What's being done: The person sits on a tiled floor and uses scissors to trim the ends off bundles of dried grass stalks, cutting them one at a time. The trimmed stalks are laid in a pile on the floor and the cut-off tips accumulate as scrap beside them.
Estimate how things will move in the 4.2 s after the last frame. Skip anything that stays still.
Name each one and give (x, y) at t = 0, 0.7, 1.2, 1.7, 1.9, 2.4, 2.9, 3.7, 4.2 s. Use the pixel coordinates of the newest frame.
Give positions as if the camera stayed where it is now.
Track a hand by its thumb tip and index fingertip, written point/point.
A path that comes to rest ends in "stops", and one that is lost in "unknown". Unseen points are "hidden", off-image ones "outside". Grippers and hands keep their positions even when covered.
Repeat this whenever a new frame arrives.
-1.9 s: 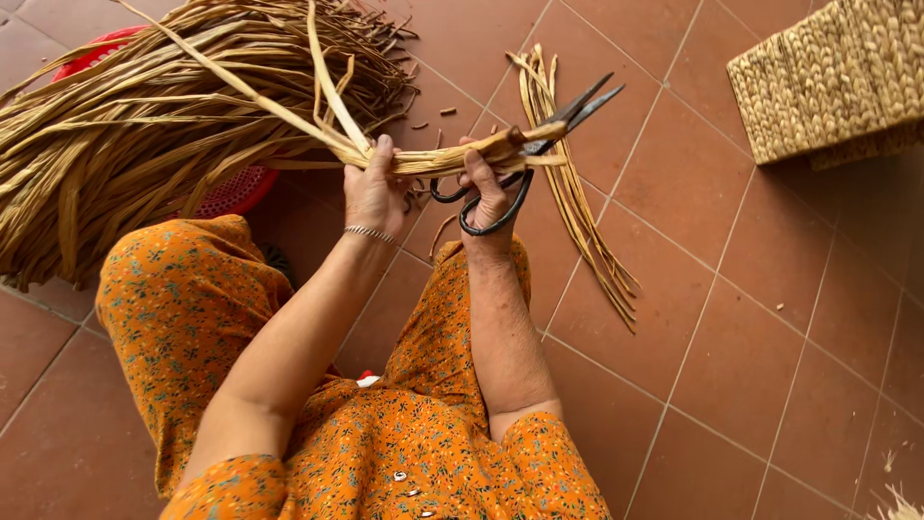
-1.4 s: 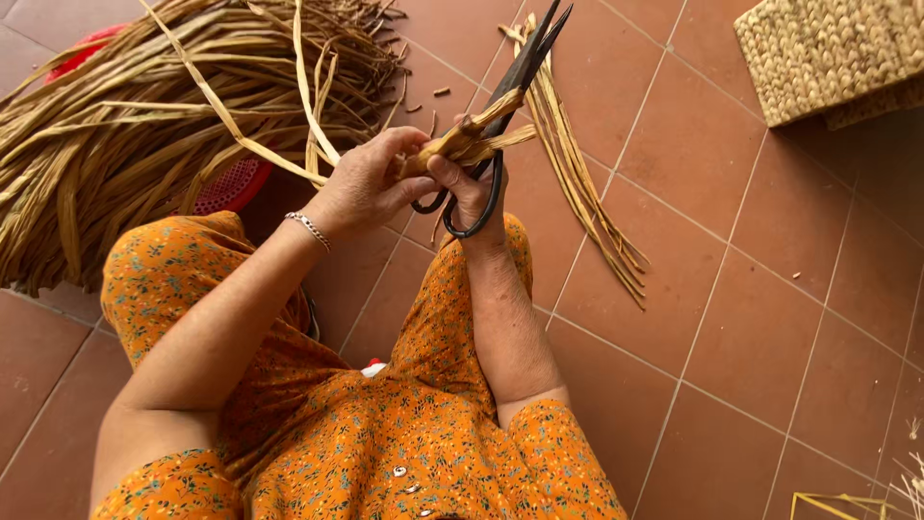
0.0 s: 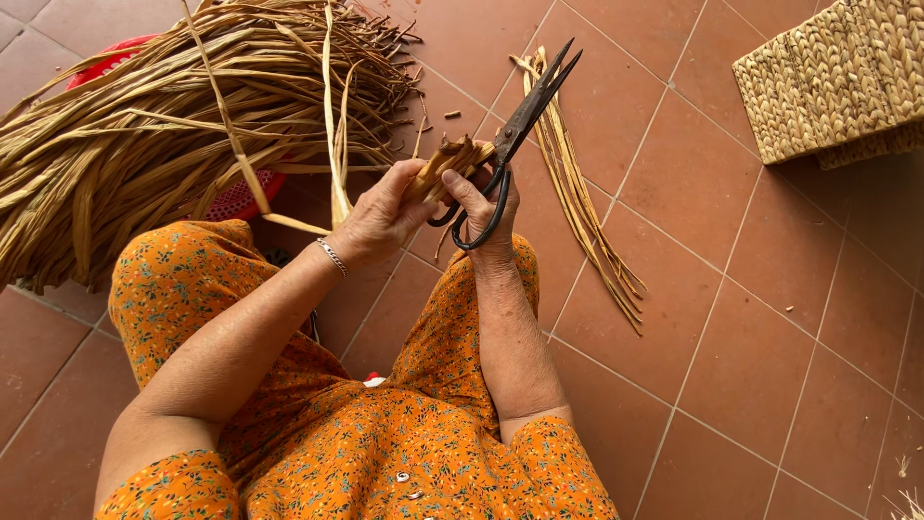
black metal scissors: (505, 144) (448, 160) (453, 167) (448, 171) (449, 173) (448, 169) (440, 171) (446, 178) (495, 162)
bundle of dried grass stalks: (419, 185) (381, 143) (364, 144) (369, 147) (369, 145) (377, 139) (379, 138) (380, 148) (407, 159)
left hand: (437, 207)/(433, 169) (397, 150)/(385, 112) (393, 135)/(393, 119) (392, 138)/(400, 138) (390, 135)/(398, 138) (385, 125)/(398, 136) (395, 131)/(393, 120) (398, 143)/(394, 132) (419, 161)/(424, 154)
right hand: (450, 171)/(467, 147) (438, 200)/(449, 158) (443, 203)/(441, 174) (450, 208)/(435, 177) (441, 207)/(438, 189) (445, 212)/(437, 175) (439, 214)/(439, 171) (436, 212)/(444, 191) (446, 189)/(465, 162)

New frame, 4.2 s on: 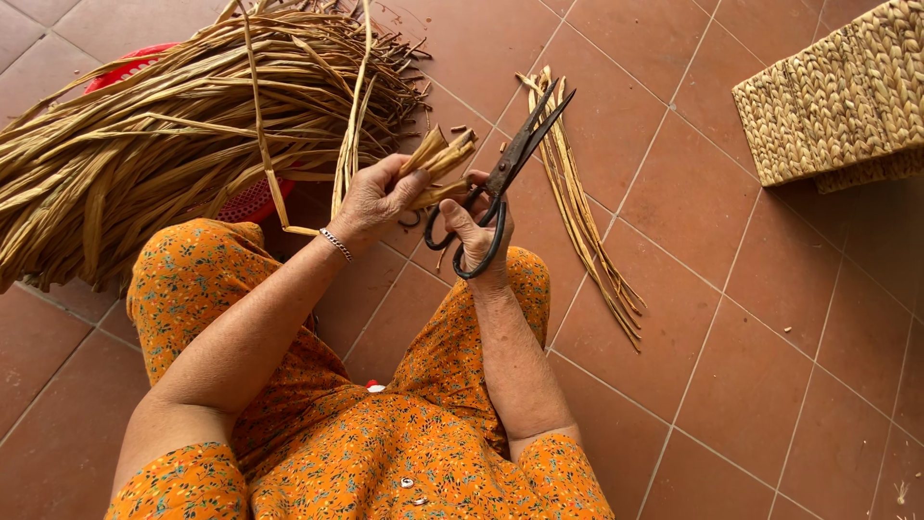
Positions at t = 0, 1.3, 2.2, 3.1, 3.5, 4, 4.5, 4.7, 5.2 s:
black metal scissors: (500, 176) (506, 179) (507, 177) (514, 190) (507, 185) (517, 185) (501, 182) (514, 186) (588, 252)
bundle of dried grass stalks: (413, 170) (416, 196) (420, 192) (411, 202) (424, 206) (435, 217) (444, 214) (454, 212) (459, 242)
left hand: (425, 173)/(429, 166) (431, 190)/(428, 184) (438, 193)/(444, 177) (417, 179)/(417, 173) (435, 200)/(438, 193) (444, 219)/(453, 213) (449, 248)/(472, 176) (451, 247)/(457, 180) (442, 202)/(452, 208)
right hand: (450, 201)/(470, 175) (457, 201)/(475, 173) (447, 205)/(473, 176) (464, 204)/(485, 182) (457, 203)/(480, 180) (466, 202)/(492, 178) (451, 217)/(473, 185) (468, 202)/(489, 181) (536, 270)/(559, 242)

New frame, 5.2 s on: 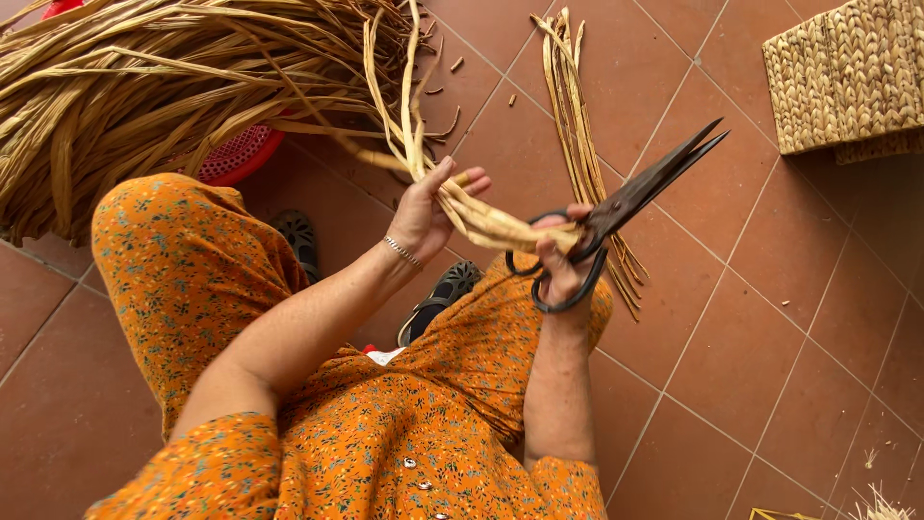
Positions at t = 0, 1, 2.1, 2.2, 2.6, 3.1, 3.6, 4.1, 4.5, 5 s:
black metal scissors: (599, 224) (439, 292) (538, 167) (530, 173) (518, 172) (523, 157) (536, 153) (543, 151) (556, 157) (560, 164)
bundle of dried grass stalks: (462, 207) (430, 86) (391, 40) (394, 44) (381, 49) (391, 65) (390, 74) (397, 85) (394, 89) (393, 98)
left hand: (445, 162)/(455, 168) outside (422, 50)/(415, 64) (424, 59)/(418, 74) (409, 59)/(397, 70) (396, 72)/(404, 90) (402, 84)/(410, 94) (400, 87)/(395, 115) (402, 91)/(395, 118) (401, 104)/(397, 123)
right hand: (543, 241)/(569, 211) (427, 321)/(439, 288) (545, 202)/(528, 156) (533, 202)/(512, 163) (512, 199)/(496, 181) (541, 177)/(505, 150) (524, 178)/(513, 161) (544, 185)/(520, 147) (548, 190)/(527, 158) (555, 204)/(538, 157)

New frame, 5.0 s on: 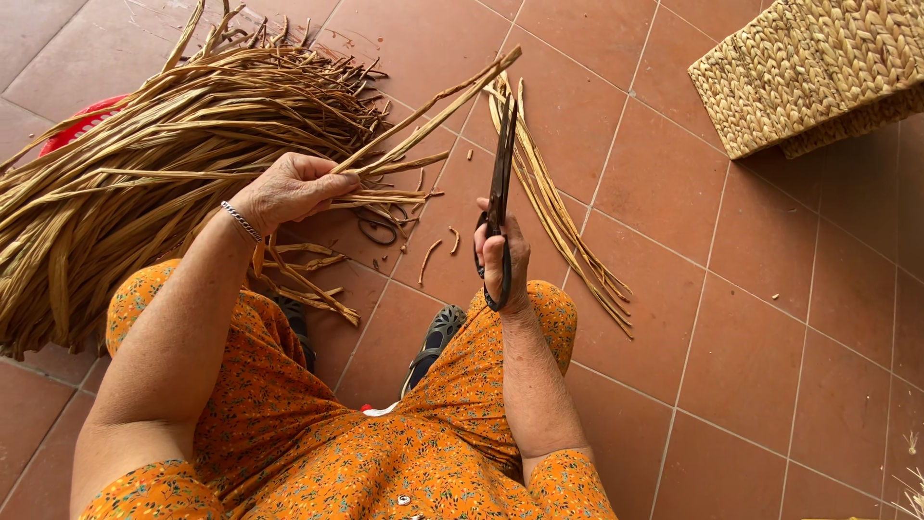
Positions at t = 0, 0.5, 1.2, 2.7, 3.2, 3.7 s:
black metal scissors: (497, 205) (473, 211) (507, 198) (587, 228) (642, 279) (673, 326)
bundle of dried grass stalks: (346, 176) (356, 184) (357, 190) (346, 167) (494, 159) (600, 154)
left hand: (354, 179)/(355, 196) (363, 195)/(364, 201) (360, 202)/(361, 203) (361, 176)/(368, 179) unknown
right hand: (496, 240)/(481, 202) (462, 239)/(463, 215) (501, 214)/(493, 205) (613, 241)/(556, 221) (663, 297)/(612, 266) (690, 357)/(649, 306)

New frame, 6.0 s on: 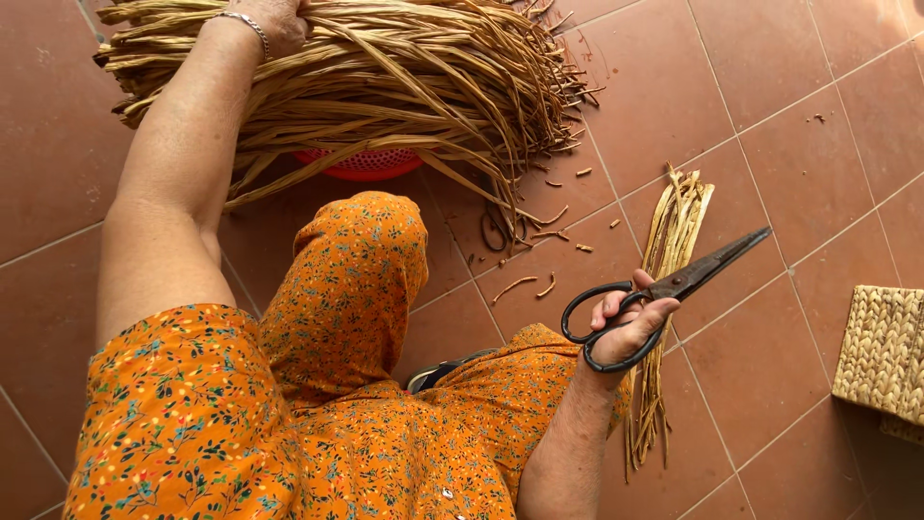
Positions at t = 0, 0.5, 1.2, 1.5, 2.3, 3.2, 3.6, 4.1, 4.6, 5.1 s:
black metal scissors: (664, 290) (660, 286) (630, 270) (654, 295) (653, 315) (647, 296) (641, 270) (621, 281) (661, 318) (688, 335)
bundle of dried grass stalks: hidden hidden hidden hidden (605, 239) (594, 297) (593, 268) (576, 248) (587, 279) (570, 276)
right hand: (680, 308)/(636, 274) (675, 303)/(628, 272) (587, 268)/(604, 255) (607, 296)/(623, 276) (615, 298)/(642, 289) (567, 317)/(585, 293) (567, 279)/(599, 266) (566, 277)/(593, 272) (603, 287)/(643, 296) (629, 301)/(661, 307)

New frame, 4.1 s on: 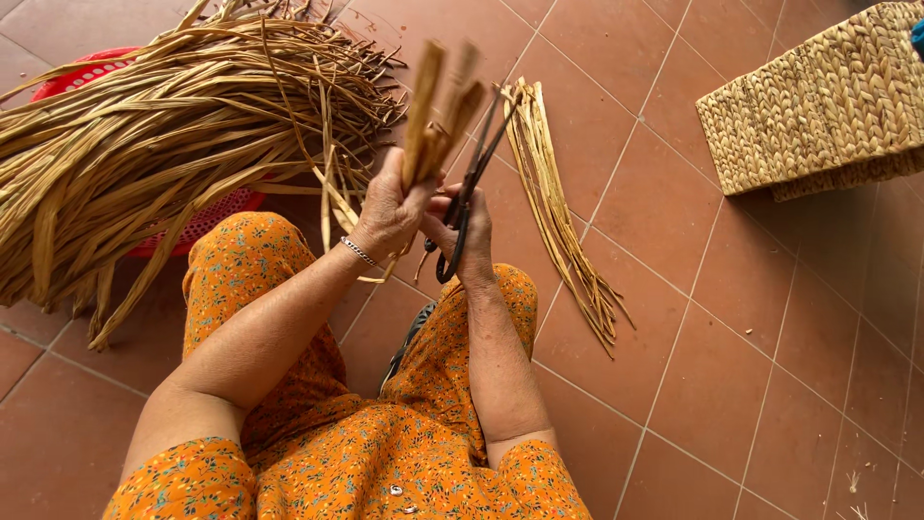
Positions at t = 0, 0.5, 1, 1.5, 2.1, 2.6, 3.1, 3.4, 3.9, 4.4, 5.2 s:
black metal scissors: (468, 188) (505, 196) (535, 197) (532, 192) (474, 186) (489, 185) (458, 186) (462, 189) (483, 188) (454, 193) (467, 189)
bundle of dried grass stalks: (413, 181) (431, 199) (422, 207) (402, 201) (370, 173) (370, 171) (378, 173) (381, 180) (382, 176) (391, 178) (398, 172)
left hand: (433, 176)/(424, 170) (444, 213)/(459, 184) (432, 212)/(441, 204) (424, 205)/(425, 208) (398, 176)/(392, 181) (398, 172)/(396, 170) (406, 183)/(406, 169) (411, 189)/(414, 176) (398, 168)/(399, 170) (403, 179)/(406, 179) (404, 178)/(401, 159)
right hand: (423, 210)/(444, 194) (448, 198)/(482, 186) (476, 198)/(504, 188) (497, 196)/(503, 185) (476, 214)/(463, 184) (482, 213)/(461, 198) (460, 219)/(446, 190) (461, 217)/(449, 192) (472, 217)/(454, 202) (455, 222)/(451, 190) (466, 221)/(447, 192)

